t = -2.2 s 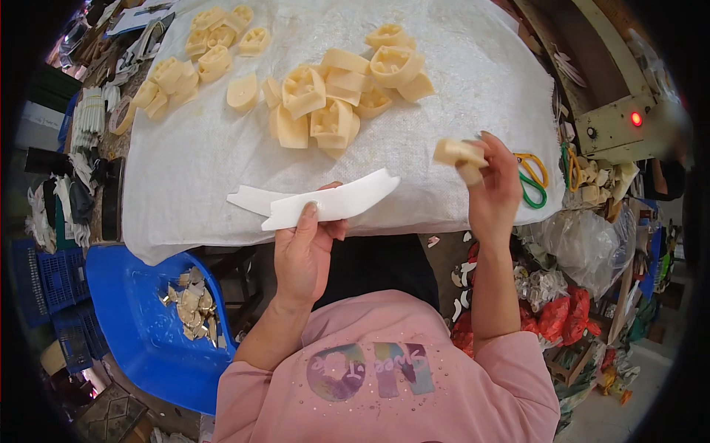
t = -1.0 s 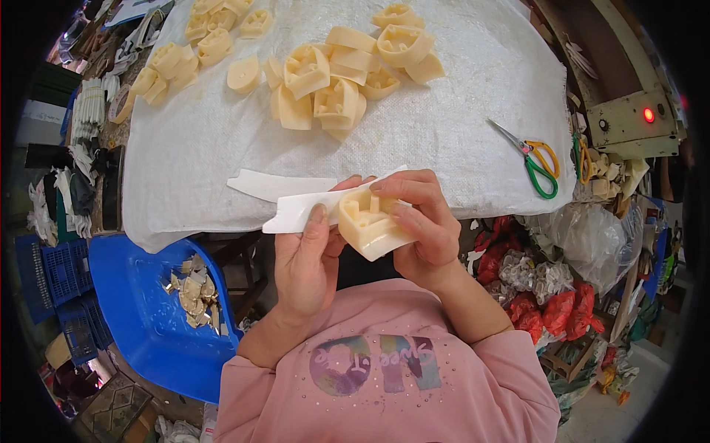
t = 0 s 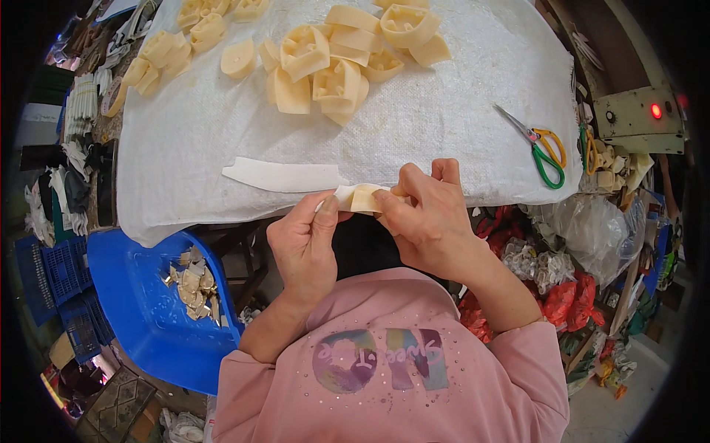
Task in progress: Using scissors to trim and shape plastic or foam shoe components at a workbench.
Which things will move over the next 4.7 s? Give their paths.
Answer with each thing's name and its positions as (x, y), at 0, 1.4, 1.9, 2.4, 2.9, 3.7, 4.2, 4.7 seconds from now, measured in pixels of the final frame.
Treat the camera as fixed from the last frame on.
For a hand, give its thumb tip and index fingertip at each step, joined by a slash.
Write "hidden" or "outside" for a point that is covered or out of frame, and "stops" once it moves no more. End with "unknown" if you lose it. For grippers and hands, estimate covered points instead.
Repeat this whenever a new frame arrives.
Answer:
cream plastic heel block: (366, 198) (373, 220) (381, 209) (385, 223) (385, 228) (357, 196) (385, 226) (387, 218)
white-backed gold wrapping strip: (345, 195) (355, 229) (369, 211) (371, 218) (374, 219) (382, 177) (403, 202) (399, 205)
left hand: (329, 200)/(341, 189) (365, 225)/(386, 197) (361, 229)/(360, 217) (377, 228)/(370, 217) (387, 223)/(367, 218) (356, 218)/(354, 219) (375, 245)/(376, 248) (378, 236)/(373, 247)
right hand: (390, 218)/(380, 202) (385, 240)/(378, 230) (391, 225)/(386, 214) (393, 231)/(384, 215) (393, 238)/(386, 227) (392, 249)/(388, 203) (430, 200)/(414, 186) (429, 213)/(408, 201)

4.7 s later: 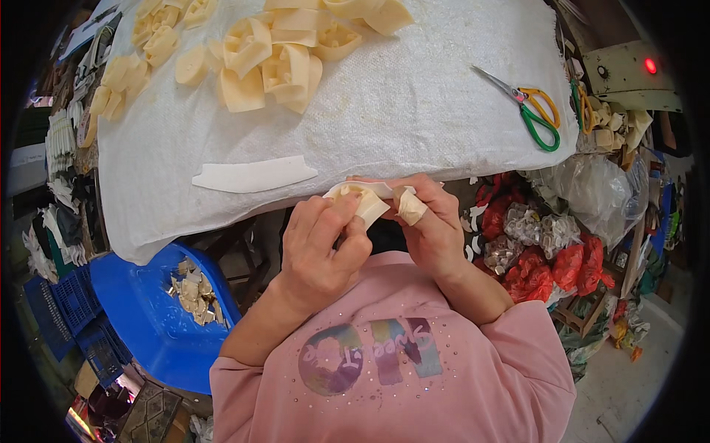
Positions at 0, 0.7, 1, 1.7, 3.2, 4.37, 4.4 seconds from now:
cream plastic heel block: (362, 204) (379, 223) (372, 209) (373, 205) (376, 207) (375, 231) (376, 231)
white-backed gold wrapping strip: (373, 188) (382, 198) (381, 192) (379, 177) (353, 232) (357, 211) (359, 212)
left hand: (355, 224)/(349, 237) (366, 235)/(363, 244) (367, 224)/(363, 224) (366, 201)/(355, 192) (335, 202)/(356, 145) (332, 205)/(348, 143) (343, 208)/(352, 145)
right hand: (407, 193)/(383, 183) (394, 230)/(365, 178) (381, 195)/(351, 168) (385, 193)/(379, 176) (378, 234)/(392, 149) (364, 193)/(352, 197) (366, 200)/(355, 201)

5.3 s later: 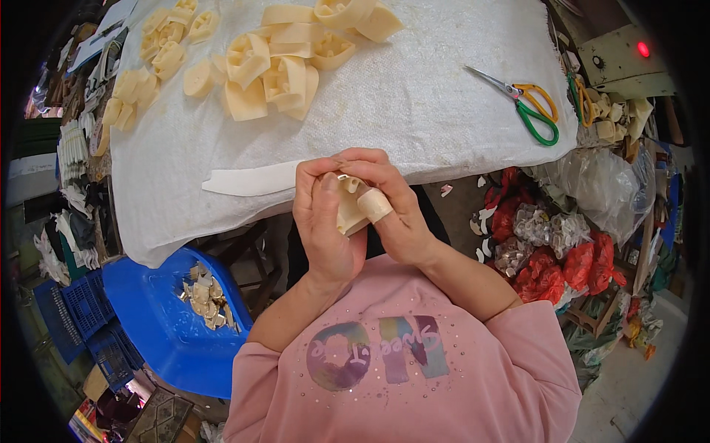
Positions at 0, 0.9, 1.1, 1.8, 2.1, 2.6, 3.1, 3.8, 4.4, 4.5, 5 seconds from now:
cream plastic heel block: (352, 207) (348, 201) (350, 199) (348, 188) (357, 179) (370, 205) (368, 195) (360, 182) (383, 179) (396, 174) (377, 198)
white-backed gold wrapping strip: (348, 182) (338, 172) (340, 171) (336, 161) (367, 185) (359, 182) (360, 169) (360, 154) (374, 171) (379, 167) (357, 189)
left hand: (318, 182)/(334, 161) (299, 176)/(332, 159) (302, 178)/(332, 158) (328, 196)/(323, 140) (383, 206)/(325, 140) (366, 221)/(358, 172) (384, 210)/(352, 179) (367, 199)/(354, 163) (354, 215)/(390, 207) (353, 208)/(350, 189) (348, 208)/(353, 209)
right hand: (365, 200)/(340, 168) (366, 197)/(334, 165) (364, 204)/(338, 161) (369, 183)/(350, 142) (374, 186)/(366, 142) (377, 177)/(372, 175) (383, 164)/(363, 155) (363, 190)/(360, 139) (398, 156)/(383, 129) (406, 142)/(383, 134) (378, 166)/(360, 170)

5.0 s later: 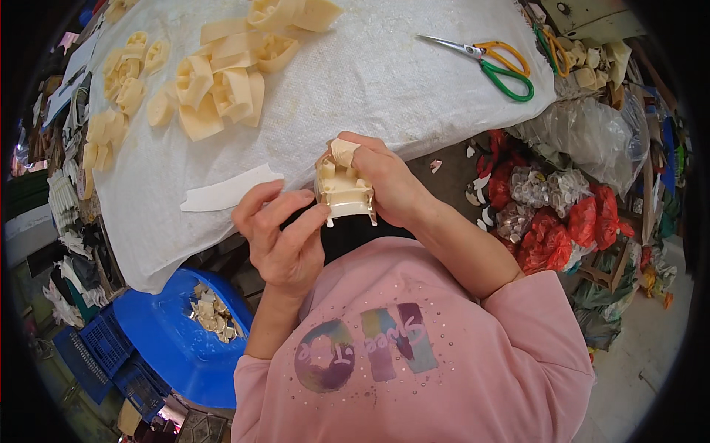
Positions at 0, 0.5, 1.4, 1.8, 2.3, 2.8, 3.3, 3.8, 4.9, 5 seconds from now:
cream plastic heel block: (345, 188) (347, 181) (344, 145) (342, 145) (342, 145) (340, 146) (341, 145) stops
white-backed gold wrapping strip: (323, 183) (362, 174) (346, 127) (345, 128) (345, 127) (343, 129) (345, 127) (341, 124) stops
green and yellow handled scissors: (481, 55) (481, 55) (462, 165) (422, 187) (427, 196) (414, 187) (429, 187) (439, 165) (451, 143) (452, 138)
left hand: (315, 203)/(316, 204) (329, 204)/(345, 199) (341, 172)/(341, 155) (340, 172)/(339, 158) (341, 172)/(340, 159) (342, 171)/(339, 160) (342, 170)/(340, 161) (331, 167)/(330, 158) stops
right hand: (340, 155)/(323, 163) (351, 146)/(330, 154) (447, 194)/(442, 150) (413, 215)/(405, 199) (416, 225)/(410, 199) (403, 206)/(393, 197) (420, 215)/(415, 201) (445, 191)/(440, 153) (456, 166)/(449, 135) (459, 164)/(450, 129)

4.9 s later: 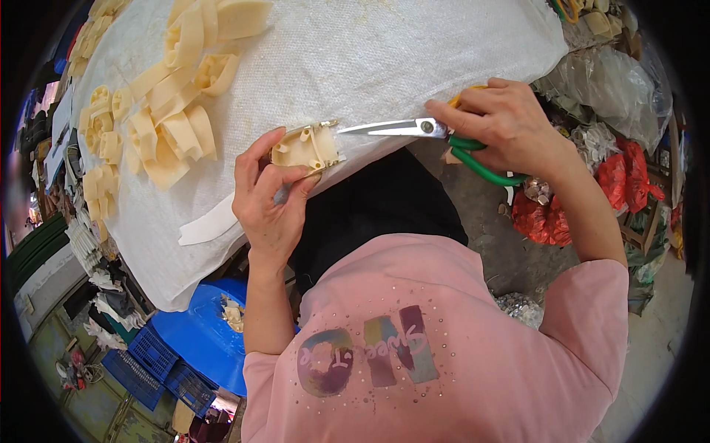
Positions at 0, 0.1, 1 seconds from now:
cream plastic heel block: (306, 150) (305, 151) (294, 140)
white-backed gold wrapping strip: (306, 128) (305, 129) (292, 120)
green and yellow handled scissors: (435, 130) (436, 122) (393, 68)
left hand: (310, 176)/(300, 173) (308, 177)/(298, 174) (298, 167)/(297, 157)
right hand: (452, 151)/(434, 117) (456, 147)/(435, 109) (374, 115)/(360, 42)

